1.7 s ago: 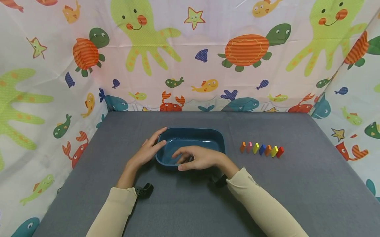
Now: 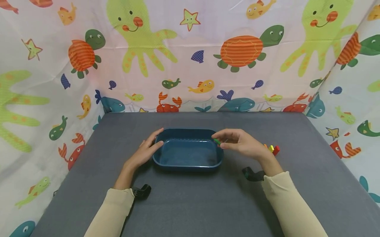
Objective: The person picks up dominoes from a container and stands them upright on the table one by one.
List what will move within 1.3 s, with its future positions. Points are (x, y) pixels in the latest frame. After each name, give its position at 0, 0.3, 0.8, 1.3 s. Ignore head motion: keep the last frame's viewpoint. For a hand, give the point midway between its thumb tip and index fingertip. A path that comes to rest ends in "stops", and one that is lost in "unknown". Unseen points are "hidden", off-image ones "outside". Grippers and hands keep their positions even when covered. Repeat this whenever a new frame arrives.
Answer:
green domino: (217, 142) (238, 135) (274, 134) (285, 143)
right hand: (217, 141) (238, 135) (273, 132) (284, 141)

